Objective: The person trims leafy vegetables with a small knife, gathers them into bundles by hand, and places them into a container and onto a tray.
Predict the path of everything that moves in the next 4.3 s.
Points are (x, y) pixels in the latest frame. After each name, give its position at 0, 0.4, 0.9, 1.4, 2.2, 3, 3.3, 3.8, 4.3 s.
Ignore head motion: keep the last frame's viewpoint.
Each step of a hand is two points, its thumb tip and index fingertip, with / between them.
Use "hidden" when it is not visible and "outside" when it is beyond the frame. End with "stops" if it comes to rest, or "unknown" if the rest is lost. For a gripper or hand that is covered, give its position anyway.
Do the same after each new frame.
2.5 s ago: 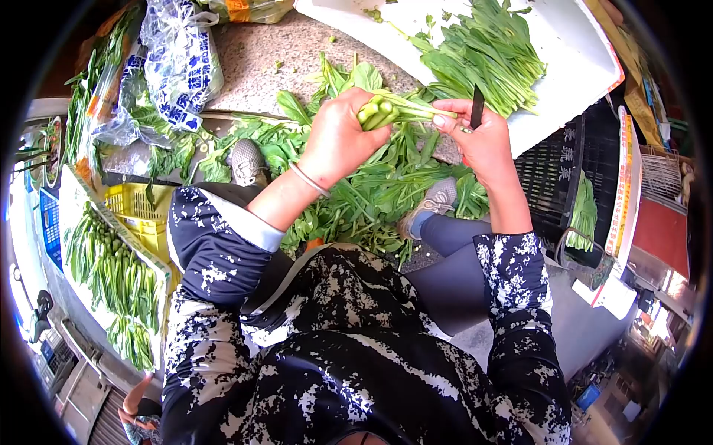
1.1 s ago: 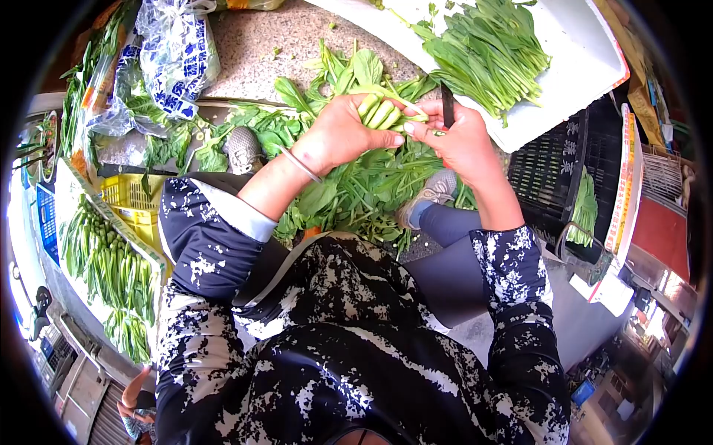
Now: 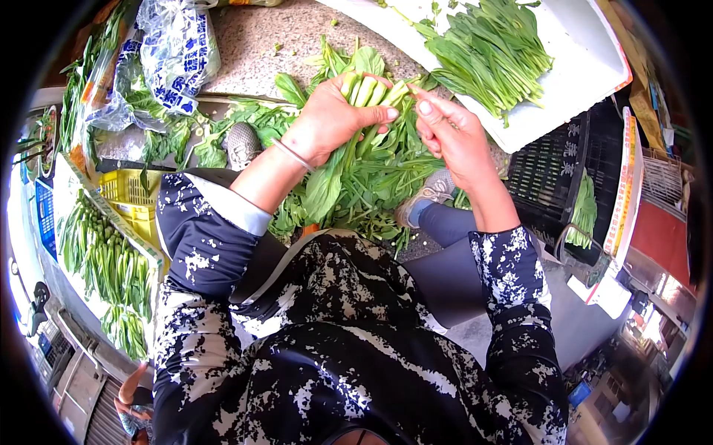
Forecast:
small knife with orange handle: (417, 97) (413, 98) (423, 91) (467, 96) (505, 104) (512, 99) (489, 104) (439, 117) (427, 90)
large bunch of leafy green stalks: (354, 120) (355, 121) (359, 123) (363, 136) (359, 128) (387, 107) (384, 108) (355, 119) (357, 113)
single leafy green stalk: hidden hidden hidden hidden hidden (446, 86) (427, 108) (391, 95) (390, 93)
left hand: (397, 113)/(392, 92) (395, 113)/(390, 90) (399, 118)/(393, 97) (401, 138)/(399, 125) (396, 126)/(392, 120) (391, 125)/(382, 112) (403, 128)/(399, 100) (393, 112)/(390, 92) (384, 113)/(381, 99)
right hand: (421, 104)/(411, 93) (412, 106)/(405, 91) (422, 98)/(420, 89) (418, 109)/(413, 106) (494, 104)/(500, 103) (477, 102)/(480, 90) (426, 118)/(430, 102) (439, 86)/(418, 83) (423, 99)/(423, 80)

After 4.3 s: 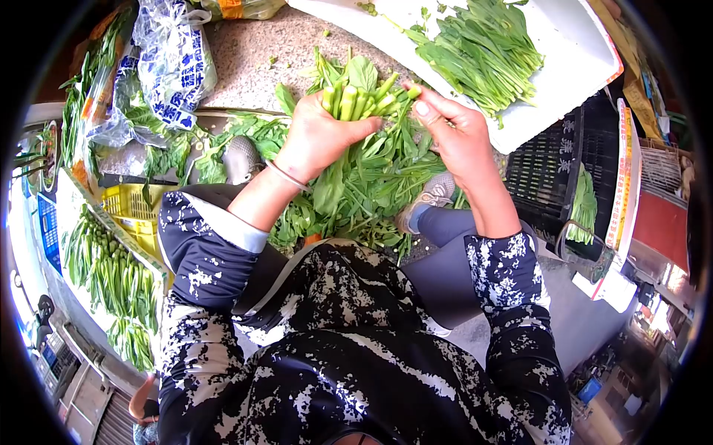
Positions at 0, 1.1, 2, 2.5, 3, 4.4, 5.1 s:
small knife with orange handle: (417, 98) hidden (416, 116) (479, 107) (509, 105) (431, 131) (425, 104)
large bunch of leafy green stalks: (350, 125) (341, 138) (353, 153) (360, 154) (366, 145) (354, 131) (355, 134)
left hand: (376, 123)/(372, 109) (376, 123)/(371, 108) (387, 142)/(385, 124) (392, 152)/(389, 131) (396, 145)/(394, 125) (391, 123)/(386, 103) (389, 130)/(384, 111)
right hand: (413, 107)/(413, 88) (408, 109)/(420, 82) (387, 130)/(383, 109) (462, 90)/(459, 79) (500, 107)/(502, 106) (424, 112)/(407, 100) (421, 109)/(422, 87)

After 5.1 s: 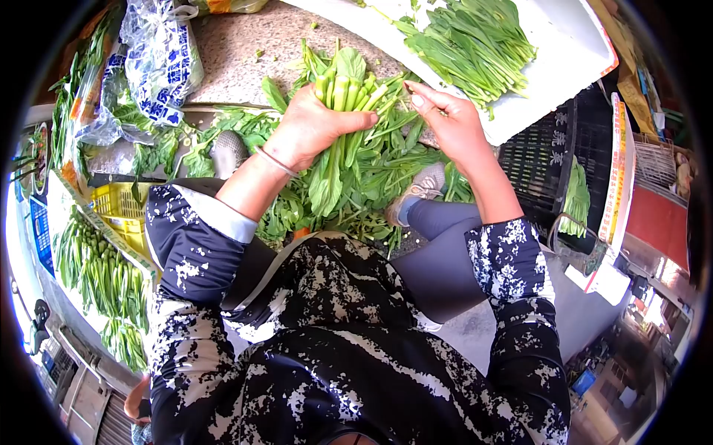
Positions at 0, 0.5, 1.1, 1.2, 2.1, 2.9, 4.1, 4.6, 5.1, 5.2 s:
small knife with orange handle: (412, 93) (465, 92) (501, 93) (498, 93) (441, 98) (397, 95) hidden hidden hidden hidden
large bunch of leafy green stalks: (340, 125) (336, 135) (331, 127) (332, 128) (360, 107) (352, 103) (92, 354) (119, 343) stops
left hand: (375, 120)/(369, 101) (374, 124)/(370, 101) (340, 79)/(352, 76) (341, 81)/(350, 76) (379, 129)/(366, 101) (378, 123)/(360, 97) (79, 352)/(74, 358) (114, 332)/(106, 334) (126, 334)/(103, 334) (125, 334)/(103, 336)
right hand: (408, 98)/(409, 76) (416, 103)/(424, 82) (493, 94)/(496, 90) (497, 88)/(499, 87) (403, 113)/(396, 96) (401, 101)/(385, 88) (376, 82)/(383, 80) (398, 117)/(406, 114) stops

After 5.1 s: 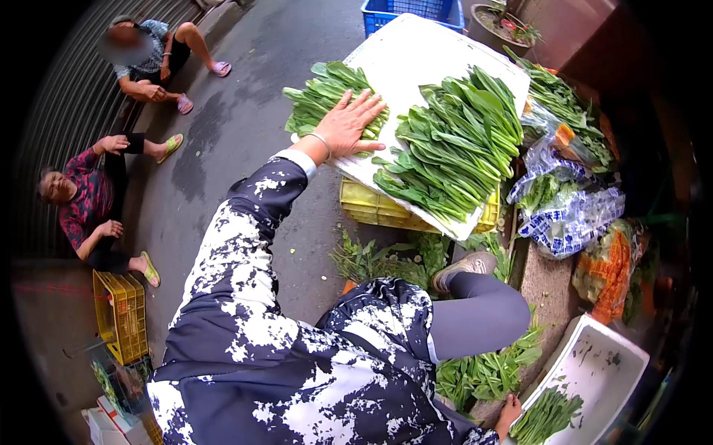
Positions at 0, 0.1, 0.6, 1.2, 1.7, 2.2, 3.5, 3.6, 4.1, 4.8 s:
small knife with orange handle: hidden hidden hidden outside outside (534, 434) (529, 441) (525, 442) (524, 439) outside
small bunch of leafy green stalks: hidden hidden hidden hidden (551, 435) (549, 413) (551, 392) stops
left hand: (382, 147)/(386, 101) (381, 143)/(385, 101) (567, 279)/(588, 266) (542, 404)/(554, 395) (538, 415)/(547, 413) (545, 415)/(551, 411) (550, 397)/(550, 393) (546, 397)/(548, 392) (542, 399)/(543, 396) (546, 399)/(543, 398)
right hand: (510, 395)/(511, 396) (511, 396)/(513, 396) outside (525, 440)/(528, 441) outside (552, 428)/(546, 420) (526, 442)/(534, 443) (521, 443)/(525, 442) (523, 435)/(525, 437) outside

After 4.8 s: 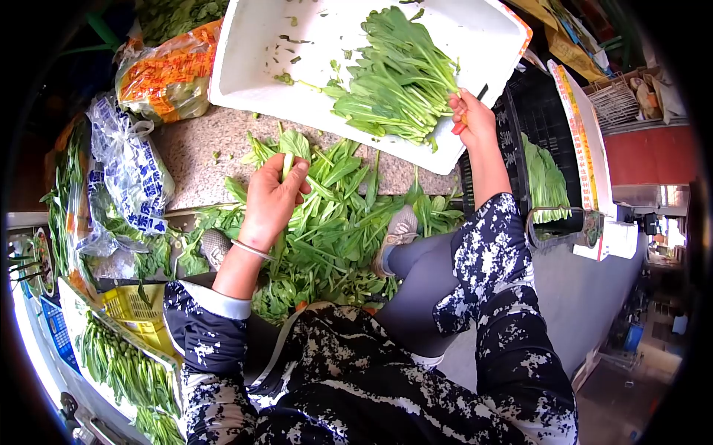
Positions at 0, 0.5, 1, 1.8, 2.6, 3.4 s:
small knife with orange handle: (476, 100) hidden hidden hidden hidden (330, 160)
small bunch of leafy green stalks: (287, 169) (309, 184) (307, 176) (296, 177) (282, 167) (294, 187)
single leafy green stalk: (429, 69) (339, 152) (320, 171) hidden hidden hidden
single leafy green stalk: hidden hidden hidden hidden (377, 96) (312, 179)
left hand: (305, 164)/(308, 168) (323, 179)/(317, 164) (326, 185)/(314, 185) (320, 177)/(320, 170) (315, 169)/(301, 165) (324, 178)/(320, 170)
right hand: (461, 90)/(457, 93) (380, 140)/(381, 142) (334, 159)/(329, 155) (357, 148)/(346, 144) (403, 115)/(408, 107) (328, 167)/(320, 158)

